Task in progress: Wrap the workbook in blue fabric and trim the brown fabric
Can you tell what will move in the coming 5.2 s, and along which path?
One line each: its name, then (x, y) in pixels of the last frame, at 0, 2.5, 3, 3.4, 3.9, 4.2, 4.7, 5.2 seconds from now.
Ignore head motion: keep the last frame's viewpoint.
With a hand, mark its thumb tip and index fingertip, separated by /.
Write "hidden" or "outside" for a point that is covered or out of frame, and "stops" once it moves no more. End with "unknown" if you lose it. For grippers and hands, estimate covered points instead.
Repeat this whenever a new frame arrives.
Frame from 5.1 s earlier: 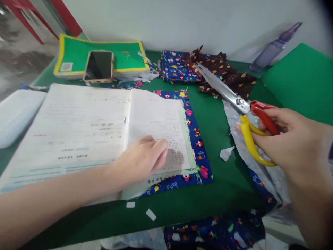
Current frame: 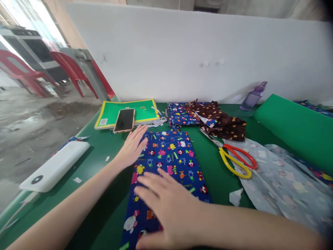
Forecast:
workbook with blue cartoon fabric cover: (166, 177) (151, 180) (154, 167) (159, 157) (168, 144) (179, 140) (181, 174) (181, 177)
right hand: (137, 249)/(135, 188) (188, 164)/(187, 164) outside/(160, 184) (174, 207)/(171, 182) (203, 150)/(198, 142) (225, 137)/(221, 126) (221, 124)/(215, 125) (207, 140)/(204, 133)

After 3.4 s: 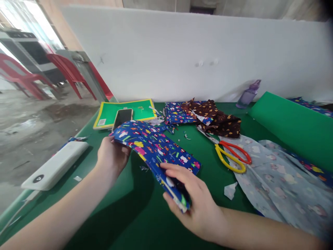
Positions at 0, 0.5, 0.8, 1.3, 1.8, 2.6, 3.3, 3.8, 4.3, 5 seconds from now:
workbook with blue cartoon fabric cover: (155, 153) (163, 140) (173, 135) (175, 166) (176, 171) (177, 196) (166, 172) stops
thin roll of white tape: hidden (142, 148) (142, 148) hidden hidden (139, 151) (127, 142) stops
right hand: (169, 198)/(165, 174) (196, 144)/(192, 137) (215, 132)/(212, 122) (213, 121)/(209, 121) (202, 137)/(199, 130) (207, 147)/(201, 142) (195, 139)/(194, 132) (177, 166)/(176, 145) (179, 154)/(179, 139) (183, 149)/(185, 133)

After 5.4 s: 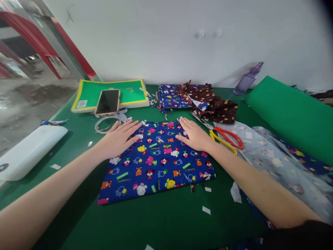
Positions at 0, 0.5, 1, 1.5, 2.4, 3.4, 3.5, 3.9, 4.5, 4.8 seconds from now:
workbook with blue cartoon fabric cover: (157, 158) (157, 158) (157, 158) (157, 158) (156, 162) (159, 158) (159, 158) (157, 166) stops
left hand: (140, 137)/(143, 124) (153, 144)/(153, 124) (143, 137)/(142, 124) (137, 131)/(139, 121) (139, 160)/(132, 159) (132, 133)/(132, 123) (131, 131)/(131, 125) (132, 132)/(130, 131) (112, 127)/(114, 129) (113, 125)/(120, 123)
right hand: (177, 136)/(179, 119) (173, 138)/(171, 117) (177, 135)/(174, 123) (182, 132)/(175, 120) (177, 150)/(180, 146) (184, 128)/(181, 119) (185, 128)/(181, 120) (185, 131)/(181, 126) (185, 126)/(176, 122) (173, 122)/(161, 126)

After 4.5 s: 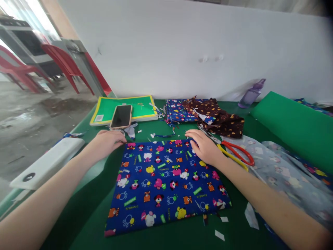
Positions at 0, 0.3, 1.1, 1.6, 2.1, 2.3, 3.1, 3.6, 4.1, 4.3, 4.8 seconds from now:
left hand: (125, 141)/(126, 142) (126, 138)/(132, 137) (152, 152)/(154, 143) (153, 155)/(156, 145) (155, 152)/(155, 140) (154, 144)/(152, 134) (157, 180)/(154, 153) (148, 194)/(149, 162) outside/(208, 207) outside/(207, 205) (173, 190)/(183, 169)
right hand: (193, 141)/(185, 137) (181, 136)/(170, 140) (189, 138)/(183, 138) (189, 135)/(189, 134) (196, 128)/(195, 130) (190, 134)/(189, 135) (188, 173)/(191, 143) (197, 206)/(191, 166) (170, 172)/(157, 155) (171, 169)/(158, 152) (172, 161)/(162, 148)

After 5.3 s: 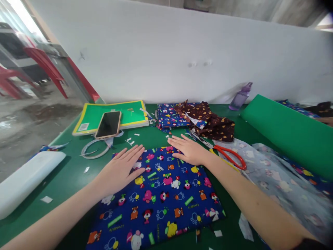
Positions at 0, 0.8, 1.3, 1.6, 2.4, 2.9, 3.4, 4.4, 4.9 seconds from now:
brown patterned fabric: (211, 122) (208, 109) (180, 125) (180, 126) (166, 122) (158, 129) (161, 134) stops
right hand: (172, 157)/(166, 143) (204, 116)/(218, 94) (176, 148)/(170, 149) (202, 143)/(200, 137) (185, 139)/(185, 140) (175, 145)/(170, 140) (187, 133)/(178, 131) (174, 146)/(169, 147) (182, 140)/(176, 142)

